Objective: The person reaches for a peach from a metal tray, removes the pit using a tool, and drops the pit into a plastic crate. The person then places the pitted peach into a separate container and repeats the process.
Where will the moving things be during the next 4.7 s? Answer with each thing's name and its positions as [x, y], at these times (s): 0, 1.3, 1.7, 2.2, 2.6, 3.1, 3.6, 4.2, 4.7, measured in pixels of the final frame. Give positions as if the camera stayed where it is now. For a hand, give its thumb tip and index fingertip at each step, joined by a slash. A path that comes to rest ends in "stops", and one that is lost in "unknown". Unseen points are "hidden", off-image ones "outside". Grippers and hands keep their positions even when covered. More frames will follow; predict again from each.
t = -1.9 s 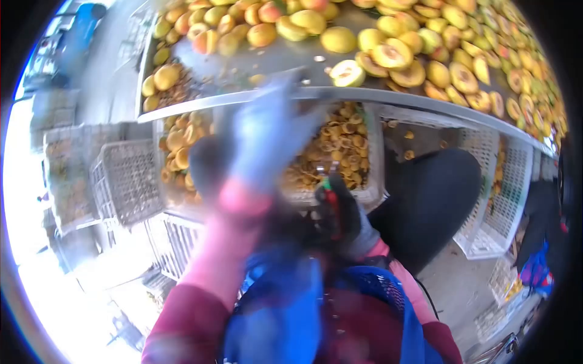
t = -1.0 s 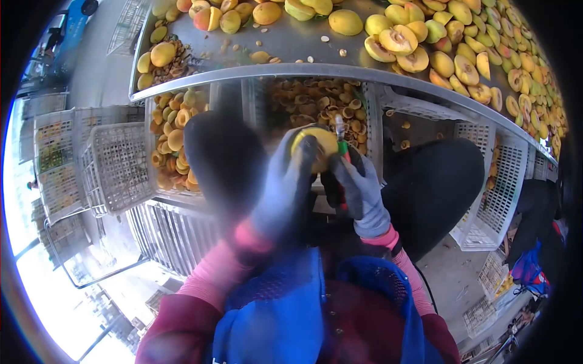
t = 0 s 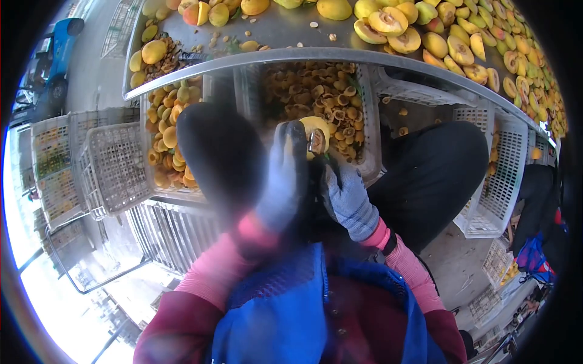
pitting tool with red and green handle: [323, 158] [324, 177] [336, 162] [341, 156] [345, 153] [367, 150] [382, 139] [364, 144] [330, 168]
yellow peach half: [312, 136] [320, 142] [258, 116] hidden hidden hidden hidden hidden hidden
yellow peach half: hidden hidden hidden hidden hidden hidden [394, 71] [332, 155] [309, 141]
left hand: [305, 159]/[291, 124] [319, 129]/[330, 130] [237, 126]/[256, 119] [230, 10]/outside unknown
right hand: [319, 169]/[326, 150] [332, 162]/[323, 193] [342, 153]/[341, 178] [342, 143]/[329, 156] [353, 126]/[336, 147] [373, 123]/[353, 146] [387, 156]/[357, 149] [347, 166]/[339, 142] [326, 175]/[334, 159]

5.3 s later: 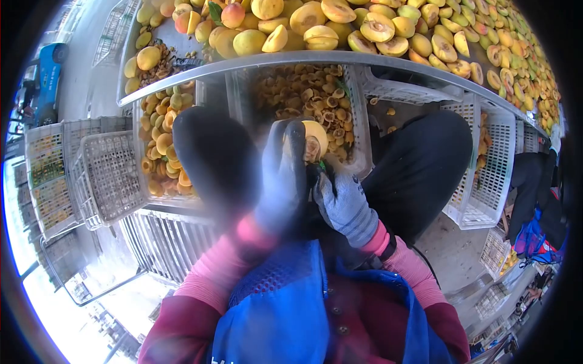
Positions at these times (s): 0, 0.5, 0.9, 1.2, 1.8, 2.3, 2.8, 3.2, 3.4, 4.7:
pitting tool with red and green handle: [321, 166] [318, 175] [317, 176] [315, 178] [319, 177] [332, 162] [335, 141] [341, 141] [339, 134] [342, 129]
yellow peach half: [308, 141] [307, 144] [308, 150] [311, 156] [316, 154] [171, 136] hidden hidden hidden hidden
greenish-yellow peach half: [249, 43] [249, 43] [249, 43] [249, 43] [249, 43] [249, 43] [254, 36] [245, 32] [272, 68] [311, 138]
left hand: [301, 131]/[301, 126] [308, 135]/[311, 131] [314, 136]/[321, 133] [304, 137]/[317, 141] [310, 150]/[312, 137] [163, 128]/[160, 116] [261, 47]/[249, 23] [250, 40]/[237, 17] [268, 68]/[259, 44] [316, 149]/[318, 120]
right hand: [316, 177]/[319, 157] [325, 160]/[317, 192] [323, 162]/[315, 189] [322, 166]/[322, 193] [326, 167]/[326, 191] [339, 150]/[326, 171] [337, 133]/[323, 151] [345, 132]/[330, 151] [344, 124]/[325, 138] [330, 134]/[334, 116]

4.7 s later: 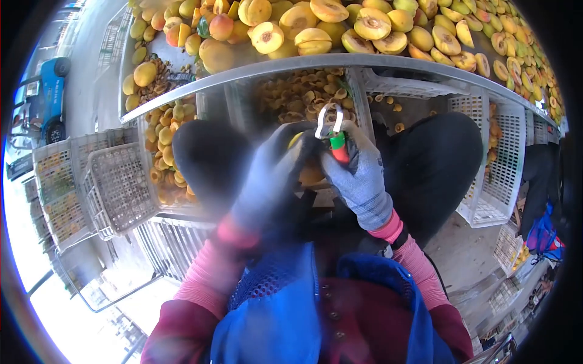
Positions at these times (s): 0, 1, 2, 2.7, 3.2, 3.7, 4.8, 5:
pitting tool with red and green handle: [337, 141] [313, 173] [323, 179] [315, 163] [318, 164] [337, 118] [339, 143] [330, 138]
greenish-yellow peach half: [305, 153] [305, 147] [285, 155] hidden hidden hidden hidden hidden
round yellow peach: [219, 55] [219, 55] [219, 55] [235, 57] [269, 81] [316, 118] [139, 76] [141, 69]
left hand: [311, 164]/[311, 133] [306, 137]/[312, 128] [272, 145]/[277, 134] [231, 45]/[212, 43] [241, 56]/[221, 42] [296, 145]/[288, 88] [138, 83]/[126, 75] [152, 58]/[141, 54]
right hand: [325, 147]/[328, 127] [312, 174]/[309, 175] [330, 165]/[328, 199] [318, 147]/[305, 157] [312, 156]/[310, 159] [330, 112]/[317, 114] [334, 146]/[331, 151] [326, 142]/[321, 144]

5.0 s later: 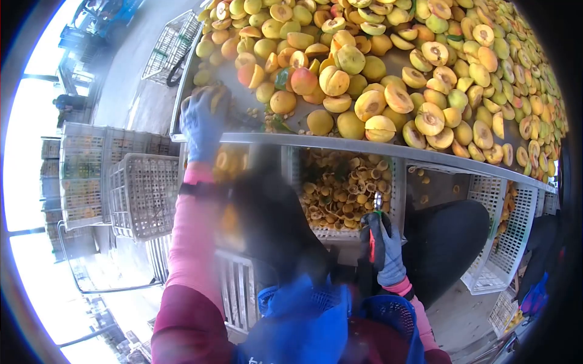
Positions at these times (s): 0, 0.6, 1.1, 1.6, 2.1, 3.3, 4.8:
pitting tool with red and green handle: [376, 216] [377, 200] [367, 226] [370, 238] [362, 242] [356, 221] [357, 233]
round yellow peach: [210, 98] [213, 120] stops
orange peach half: [283, 102] [303, 121] [354, 199] [359, 210] [362, 220] hidden hidden
orange peach half: hidden hidden [290, 110] [290, 110] [290, 110] [290, 110] [358, 213]
left hand: [230, 97]/[218, 87] [295, 130]/[297, 103] [345, 191]/[355, 184] [357, 209]/[361, 194] [365, 217]/[366, 203] [258, 128]/[245, 118] [352, 210]/[357, 203]
right hand: [373, 219]/[367, 218] [372, 213]/[372, 204] [362, 236]/[368, 231] [364, 248]/[370, 242] [359, 260]/[351, 244] [363, 215]/[351, 231] [349, 249]/[345, 236]

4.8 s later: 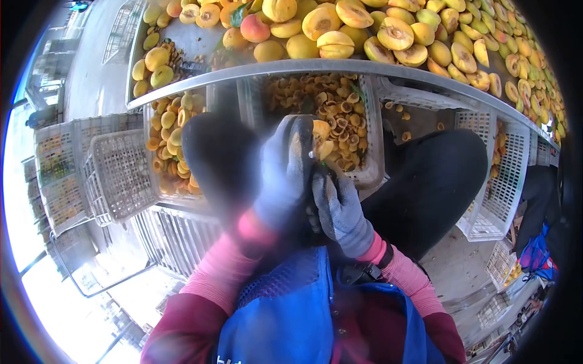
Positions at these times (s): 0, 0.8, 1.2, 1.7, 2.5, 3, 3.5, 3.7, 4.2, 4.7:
pitting tool with red and green handle: [322, 166] [332, 154] [328, 142] [338, 130] [364, 120] [326, 152] [323, 163] [323, 167] [316, 180] [328, 148]
orange peach half: [318, 139] [221, 140] hidden hidden hidden hidden hidden hidden hidden hidden
orange peach half: hidden hidden [229, 34] [229, 34] [326, 119] [297, 135] [311, 138] [317, 142] [311, 151] hidden
left hand: [304, 131]/[312, 125] [221, 144]/[196, 119] [229, 43]/[215, 29] [227, 53]/[221, 39] [323, 117]/[325, 110] [296, 130]/[283, 103] [301, 130]/[303, 114] [309, 129]/[317, 119] [296, 139]/[316, 134] [164, 96]/[147, 95]
right hand: [314, 185]/[309, 171] [335, 145]/[318, 162] [330, 135]/[319, 151] [337, 133]/[325, 144] [351, 131]/[345, 121] [316, 162]/[325, 155] [316, 175]/[321, 151] [322, 174]/[314, 172] [323, 169]/[315, 200] [337, 144]/[326, 165]

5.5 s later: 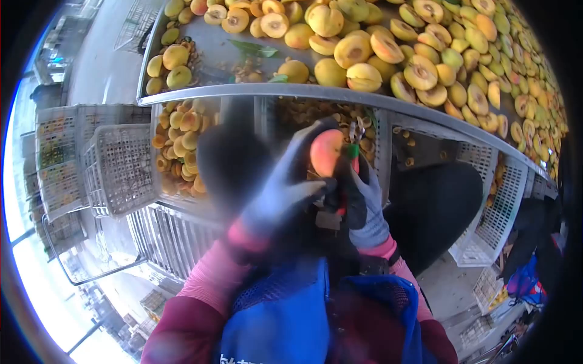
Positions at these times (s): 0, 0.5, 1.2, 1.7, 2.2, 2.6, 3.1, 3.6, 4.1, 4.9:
pitting tool with red and green handle: [354, 152] [365, 176] [357, 180] [332, 207] [329, 205] [335, 211] [332, 205] [331, 217] [318, 220] [333, 187]
red-blushed peach half: [327, 152] [311, 162] [321, 174] [320, 174] [318, 175] [325, 179] [329, 182] [334, 182] [324, 186] hidden
left hand: [330, 184]/[325, 125] [298, 155]/[311, 149] [311, 174]/[321, 157] [323, 177]/[326, 162] [319, 187]/[303, 158] [308, 174]/[321, 169] [323, 177]/[327, 172] [323, 173]/[333, 169] [317, 177]/[326, 180] [254, 80]/[235, 70]
right hand: [343, 163]/[336, 160] [341, 186]/[343, 172] [334, 194]/[339, 178] [324, 208]/[330, 193] [324, 216]/[332, 203] [330, 217]/[338, 209] [325, 220]/[327, 203] [339, 204]/[332, 235] [325, 205]/[319, 235] [342, 177]/[327, 197]

